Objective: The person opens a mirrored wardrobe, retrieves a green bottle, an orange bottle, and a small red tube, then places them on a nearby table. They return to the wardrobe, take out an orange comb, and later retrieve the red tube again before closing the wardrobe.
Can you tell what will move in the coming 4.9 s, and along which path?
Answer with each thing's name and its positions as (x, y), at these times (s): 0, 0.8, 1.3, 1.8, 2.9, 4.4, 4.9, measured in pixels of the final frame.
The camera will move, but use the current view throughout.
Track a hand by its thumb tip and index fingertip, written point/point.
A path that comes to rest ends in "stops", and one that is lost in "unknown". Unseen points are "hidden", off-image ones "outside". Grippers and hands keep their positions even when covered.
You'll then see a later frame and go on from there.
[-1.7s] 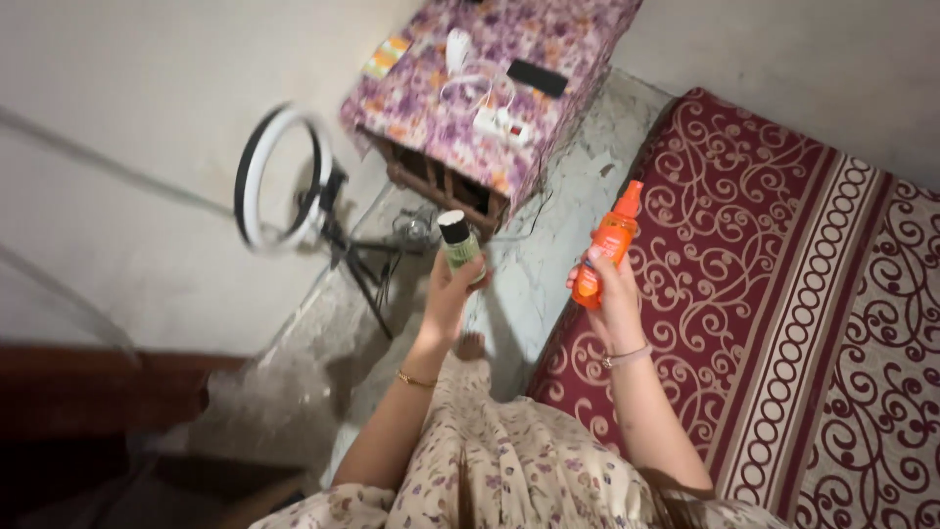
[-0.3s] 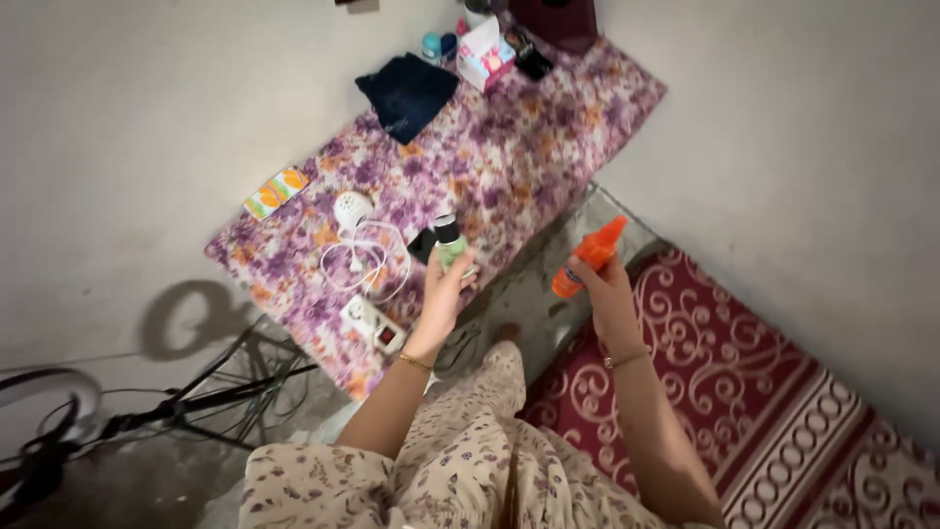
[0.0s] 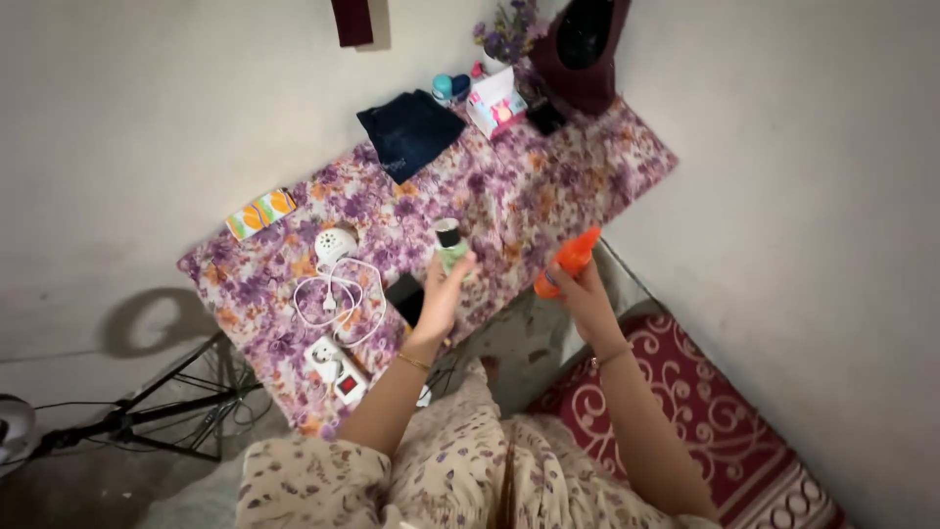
green bottle with black and white cap: (451, 247) (499, 181) (443, 188) (399, 217) (405, 203) (453, 173) (463, 122)
orange spray bottle: (568, 262) (466, 180) (417, 195) (379, 222) (383, 204) (426, 98) (425, 101)
folded dark blue jeans: (410, 132) (410, 132) (410, 132) (415, 131) (376, 154) stops
left hand: (470, 260)/(468, 254) (521, 188)/(501, 172) (462, 187)/(446, 180) (416, 214)/(401, 209) (424, 201)/(411, 196) (471, 163)/(442, 165) (488, 157)/(451, 159)
right hand: (557, 267)/(564, 247) (506, 198)/(481, 173) (457, 159)/(454, 169) (426, 155)/(423, 169) (403, 161)/(395, 174) (435, 112)/(430, 105) (467, 123)/(457, 113)

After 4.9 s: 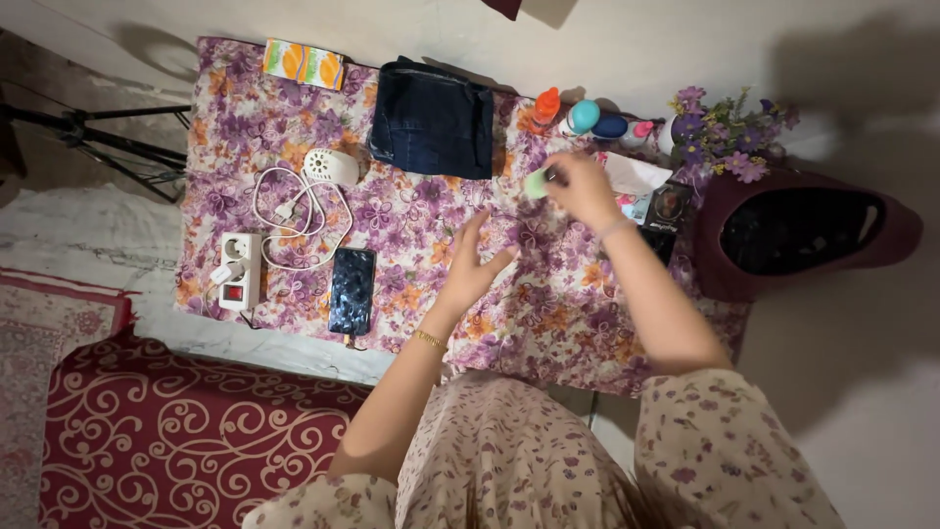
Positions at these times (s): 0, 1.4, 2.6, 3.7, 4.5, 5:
green bottle with black and white cap: (543, 181) (566, 150) (566, 150) (566, 150) hidden hidden
left hand: (512, 252)/(483, 209) (416, 298)/(418, 285) (400, 300)/(375, 278) (235, 462)/(196, 462) (69, 500)/(31, 519) outside
right hand: (545, 186)/(546, 166) (460, 137)/(476, 135) (433, 252)/(432, 230) (239, 425)/(221, 414) (48, 420)/(29, 413) outside

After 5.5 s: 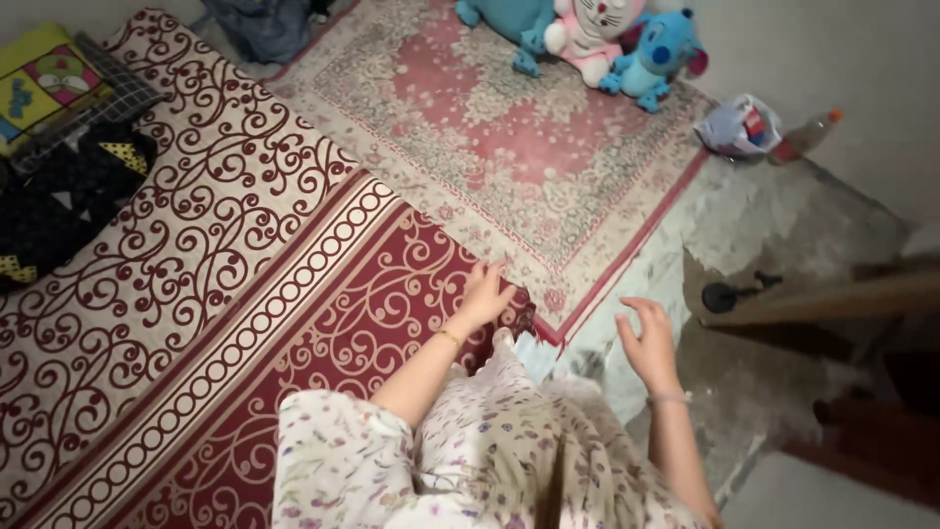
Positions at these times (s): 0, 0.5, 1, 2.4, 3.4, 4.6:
left hand: (512, 289)/(502, 261) (534, 207)/(523, 191) (513, 159)/(510, 158) outside outside outside
right hand: (619, 317)/(623, 302) (659, 184)/(655, 179) (592, 77)/(587, 75) outside outside unknown

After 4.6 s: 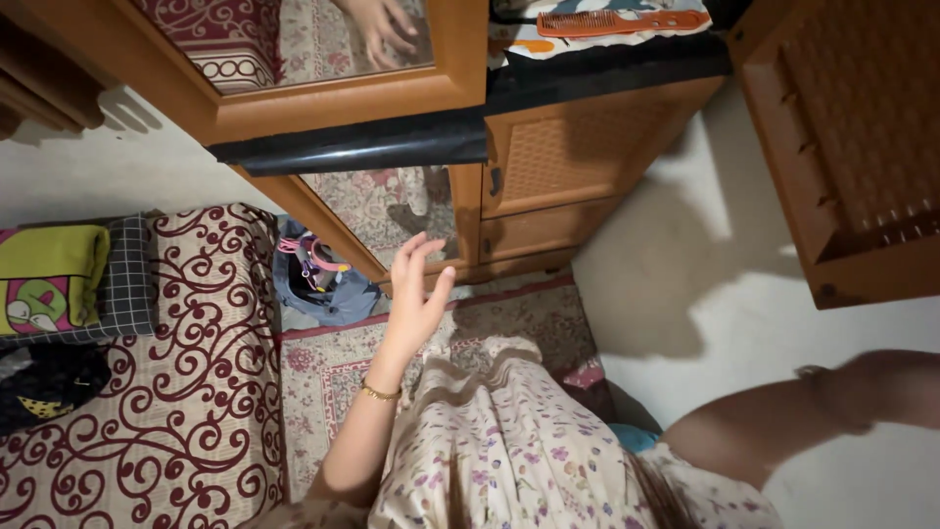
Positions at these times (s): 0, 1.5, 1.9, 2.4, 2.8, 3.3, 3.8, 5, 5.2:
orange comb: (620, 22) (620, 22) (620, 22) (614, 28) (608, 33) (404, 192) (272, 350) (242, 397) (228, 420)
left hand: (450, 272)/(441, 244) (514, 141)/(488, 80) (517, 144)/(488, 85) (504, 170)/(473, 117) (474, 210)/(438, 160) (370, 269)/(330, 236) (246, 348)/(225, 335) outside/(141, 511) (216, 448)/(158, 457)

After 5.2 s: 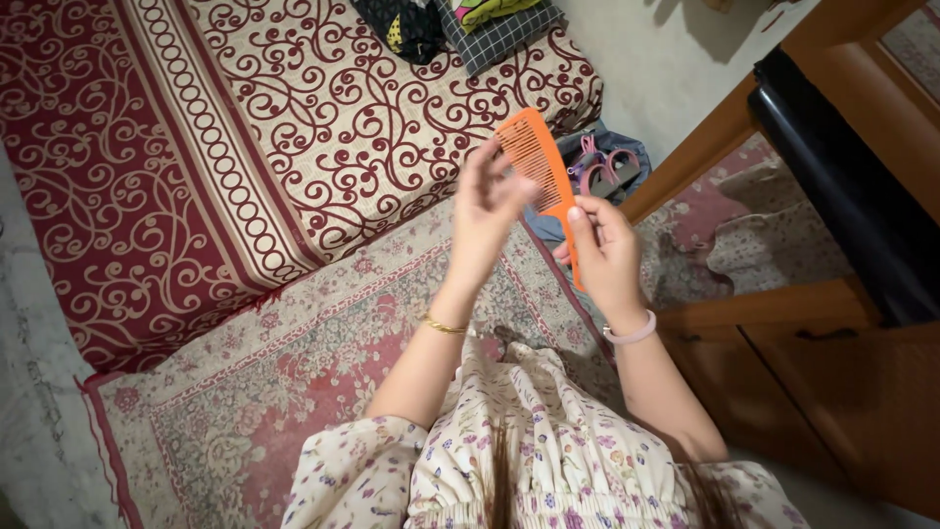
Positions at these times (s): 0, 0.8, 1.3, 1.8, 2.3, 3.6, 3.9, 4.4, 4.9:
orange comb: (546, 182) (553, 171) (510, 158) (527, 198) (517, 152) (522, 185) (525, 141) (577, 190) (799, 271)
left hand: (521, 183)/(493, 143) (503, 186)/(493, 147) (491, 166)/(507, 134) (489, 164)/(514, 140) (488, 165)/(540, 147) (492, 168)/(523, 153) (570, 220)/(543, 152) (520, 175)/(534, 146) (743, 200)/(768, 161)
right hand: (575, 214)/(565, 204) (576, 210)/(581, 196) (499, 254)/(505, 192) (549, 202)/(587, 140) (478, 242)/(501, 159) (530, 243)/(559, 177) (553, 229)/(538, 209) (596, 224)/(568, 211) (817, 327)/(795, 309)

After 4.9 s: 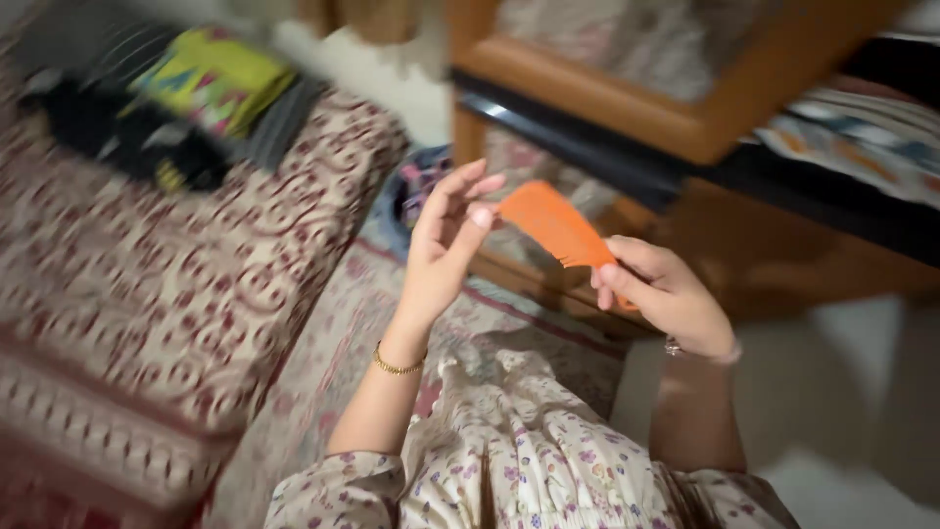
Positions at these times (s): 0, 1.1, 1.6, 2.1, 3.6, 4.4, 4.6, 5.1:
orange comb: (566, 235) (857, 163) (875, 149) (882, 162) (882, 162) hidden hidden hidden
red tube and maroon cosmetic box: hidden hidden hidden hidden (575, 208) (277, 328) (269, 334) (273, 339)
left hand: (482, 215)/(481, 172) (777, 169)/(810, 154) (804, 181)/(832, 159) (686, 184)/(703, 169) (483, 232)/(491, 203) (274, 322)/(282, 302) (252, 331)/(268, 309) (248, 337)/(275, 311)
right hand: (603, 270)/(585, 262) (885, 187)/(887, 170) (880, 151)/(896, 125) (690, 96)/(686, 74) (606, 189)/(579, 174) (301, 321)/(268, 287) (279, 356)/(232, 325) (284, 344)/(252, 308)

